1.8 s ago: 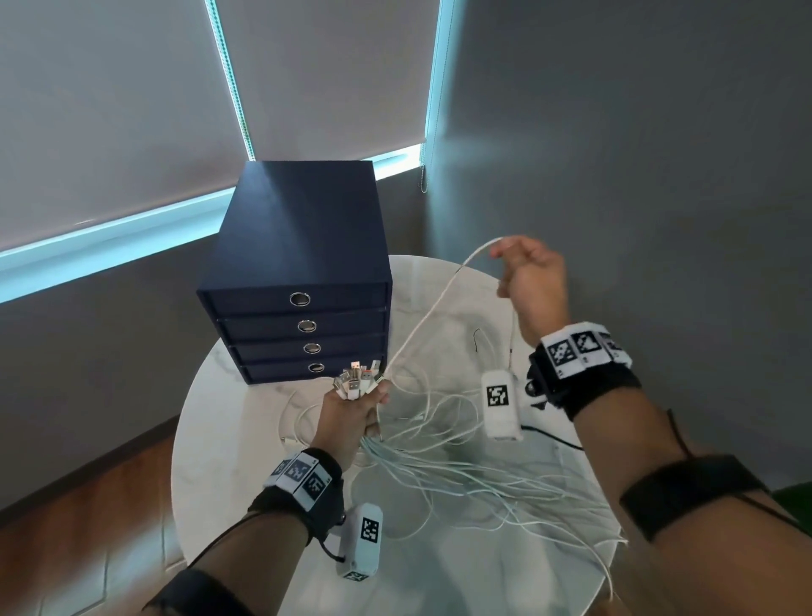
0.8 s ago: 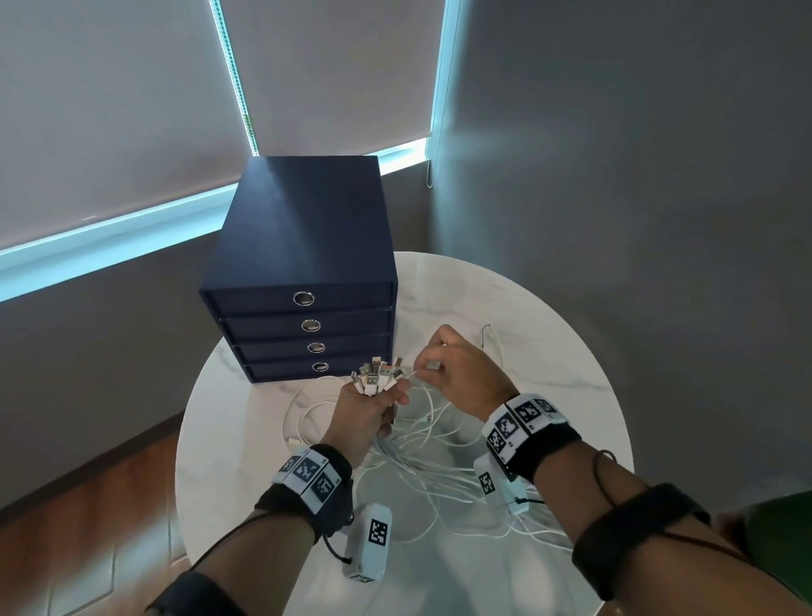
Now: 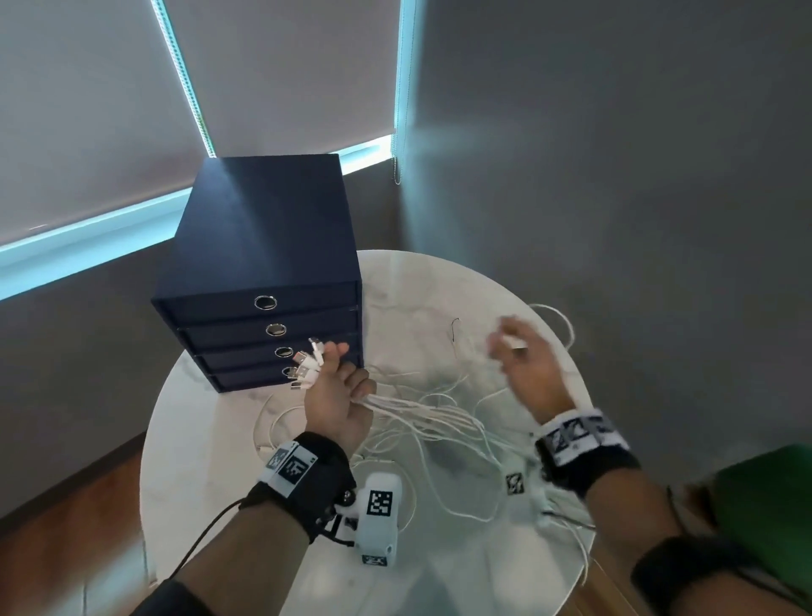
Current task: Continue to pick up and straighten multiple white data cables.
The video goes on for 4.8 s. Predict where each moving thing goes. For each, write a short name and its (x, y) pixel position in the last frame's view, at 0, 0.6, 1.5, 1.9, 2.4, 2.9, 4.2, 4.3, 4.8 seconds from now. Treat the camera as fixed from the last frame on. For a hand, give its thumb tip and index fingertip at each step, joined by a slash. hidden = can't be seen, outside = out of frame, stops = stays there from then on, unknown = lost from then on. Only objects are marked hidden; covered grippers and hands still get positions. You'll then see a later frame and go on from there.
bundle of white data cables: (419, 417) (397, 397) (424, 421) (412, 457) (391, 464) (412, 471) (407, 473) (407, 474) (405, 482)
left hand: (332, 344)/(346, 353) (270, 341)/(284, 347) (295, 343)/(309, 352) (325, 362)/(336, 374) (337, 375)/(348, 388) (374, 376)/(386, 381) (363, 389)/(361, 391) (358, 392)/(359, 393) (354, 401)/(358, 402)
right hand: (487, 340)/(493, 327) (480, 432)/(488, 437) (606, 453)/(611, 457) (607, 488)/(596, 439) (385, 404)/(398, 416) (431, 285)/(426, 291) (442, 372)/(432, 388) (458, 369)/(447, 384) (523, 367)/(527, 345)

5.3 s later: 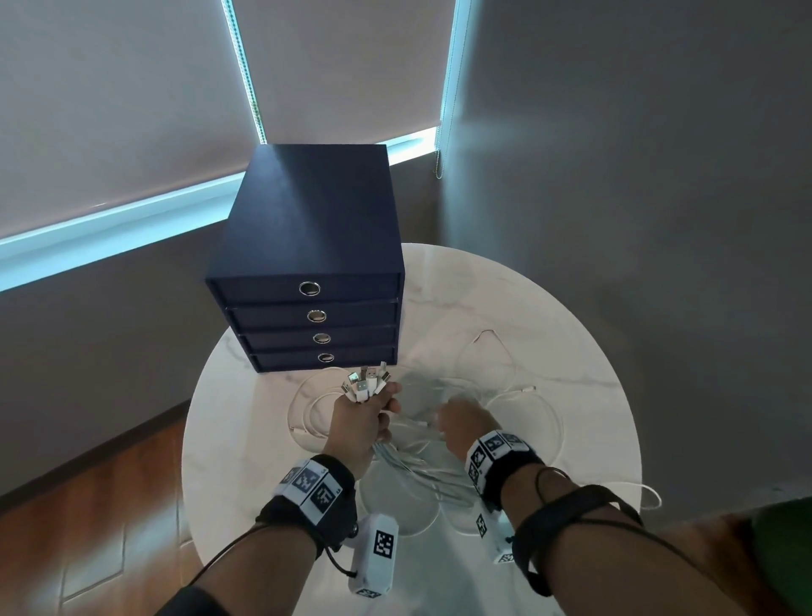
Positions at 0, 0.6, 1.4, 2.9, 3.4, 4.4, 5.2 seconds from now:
bundle of white data cables: (419, 470) (454, 462) (438, 471) (442, 480) (440, 486) (436, 465) (440, 480)
left hand: (390, 389)/(397, 392) (424, 360)/(427, 363) (381, 378)/(385, 374) (423, 380)/(420, 387) (418, 379)/(411, 381) (422, 369)/(420, 379) (425, 383)/(429, 379)
right hand: (451, 425)/(447, 421) (461, 278)/(461, 278) (679, 228)/(668, 222) (441, 357)/(442, 365) (496, 328)/(488, 327) (449, 356)/(447, 358) (488, 319)/(477, 315)

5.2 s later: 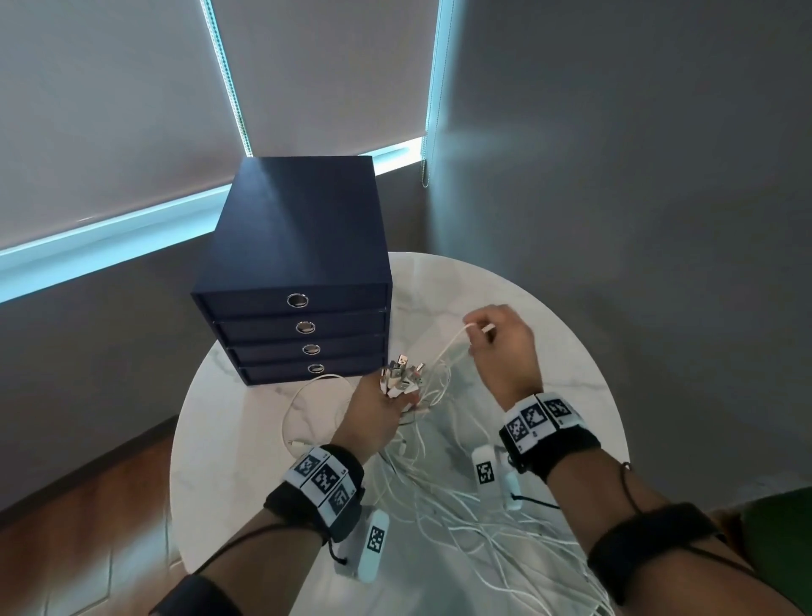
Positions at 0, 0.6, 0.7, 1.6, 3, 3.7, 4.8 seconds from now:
bundle of white data cables: (431, 489) (418, 487) (413, 487) (381, 488) (385, 502) (394, 488) (379, 488)
left hand: (414, 392)/(418, 388) (369, 389)/(375, 398) (358, 384)/(365, 389) (313, 363)/(313, 362) (361, 380)/(358, 392) (369, 376)/(370, 377) (364, 389)/(368, 401)
right hand: (475, 327)/(464, 323) (582, 288)/(605, 290) (570, 313)/(610, 305) (719, 370)/(733, 359) (692, 200)/(663, 208) (413, 371)/(404, 389) (369, 415)/(369, 435)

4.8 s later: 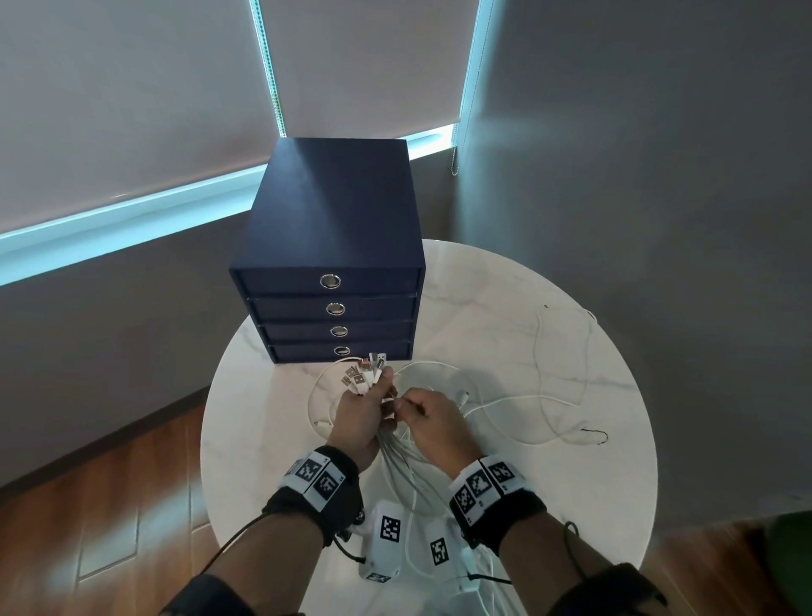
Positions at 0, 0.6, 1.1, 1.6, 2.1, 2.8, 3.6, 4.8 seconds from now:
bundle of white data cables: (403, 470) (420, 482) (440, 468) (429, 471) (429, 468) (431, 480) (419, 492) (447, 478)
left hand: (392, 372)/(395, 385) (371, 356)/(361, 386) (446, 378)/(452, 378) (399, 359)/(397, 369) (403, 355)/(396, 365) (417, 365)/(412, 379) (393, 382)/(392, 386) (399, 366)/(399, 366)
right hand: (396, 399)/(396, 418) (483, 386)/(479, 388) (442, 391)/(438, 388) (675, 357)/(671, 358) (775, 395)/(796, 398) (525, 404)/(534, 396) (618, 301)/(604, 299) (569, 334)/(561, 338)

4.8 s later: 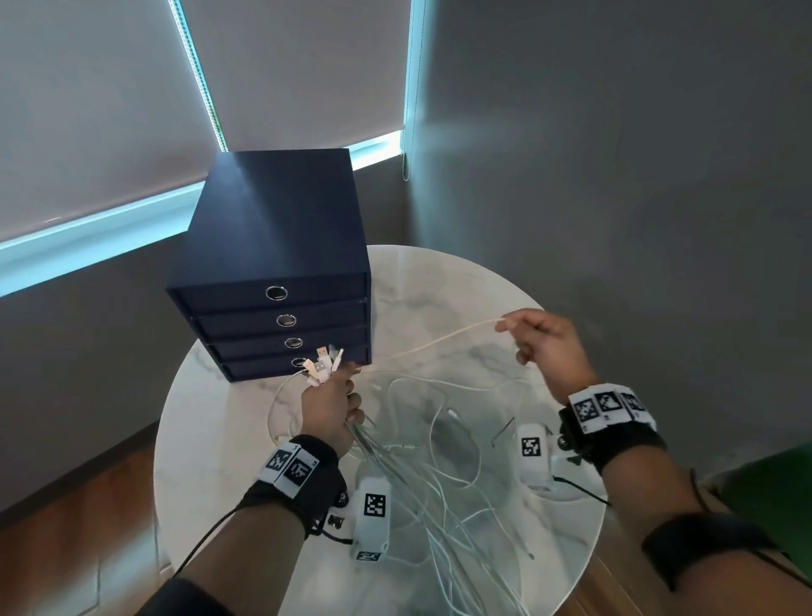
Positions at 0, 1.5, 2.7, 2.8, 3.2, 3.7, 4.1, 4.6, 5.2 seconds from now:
bundle of white data cables: (406, 476) (420, 479) (414, 394) (417, 399) (423, 394) (398, 448) (390, 451) (361, 472) (338, 482)
single white data cable: hidden hidden (334, 405) (334, 405) (334, 405) (334, 405) (334, 405) (334, 405) (318, 401)
left hand: (354, 371)/(353, 371) (399, 354)/(405, 358) (291, 299)/(310, 314) (275, 299)/(294, 314) (287, 334)/(298, 353) (275, 377)/(278, 399) (271, 381)/(257, 408) (286, 414)/(268, 429) (282, 420)/(276, 437)
right hand: (510, 324)/(502, 329) (454, 368)/(453, 388) (487, 453)/(506, 458) (516, 455)/(535, 460) (586, 362)/(587, 370) (529, 427)/(526, 428) (499, 428)/(495, 420) (372, 416)/(363, 413) (319, 428)/(314, 423)

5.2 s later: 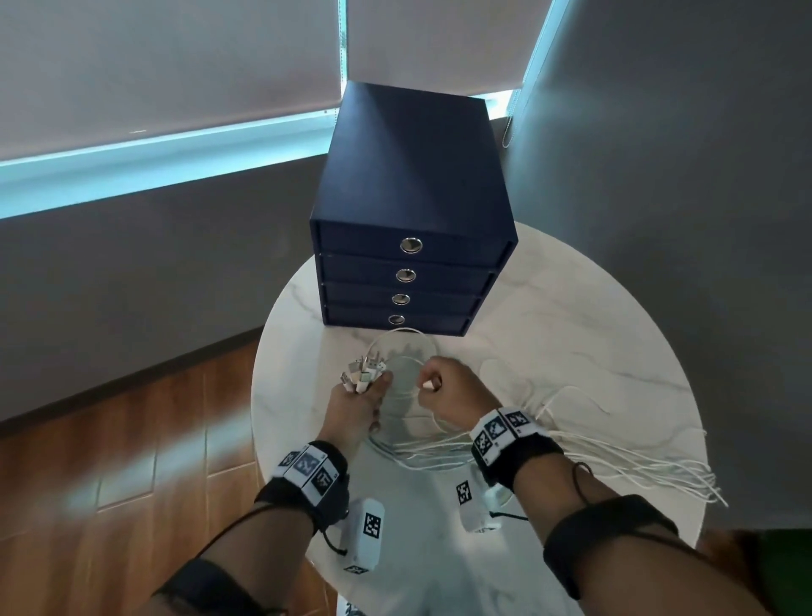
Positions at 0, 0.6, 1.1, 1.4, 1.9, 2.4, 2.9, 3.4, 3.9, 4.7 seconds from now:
bundle of white data cables: (438, 450) (446, 441) (431, 447) (451, 425) (470, 447) (465, 437) (470, 452) (493, 468) (502, 460) (475, 377)
single white data cable: (409, 362) (414, 369) (410, 370) (418, 385) (480, 370) hidden hidden hidden hidden hidden
left hand: (387, 375)/(382, 391) (395, 359)/(390, 383) (385, 365)/(393, 372) (363, 351)/(371, 362) (383, 346)/(375, 368) (423, 337)/(424, 350) (447, 386)/(441, 379) (416, 406)/(418, 404) (410, 387)/(411, 384) (443, 275)/(451, 298)
right hand: (423, 391)/(419, 385) (415, 343)/(405, 361) (388, 386)/(386, 387) (434, 391)/(438, 406) (537, 310)/(528, 307) (430, 376)/(418, 370) (466, 371)/(457, 371) (632, 248)/(627, 243) outside/(809, 312) (465, 392)/(483, 397)

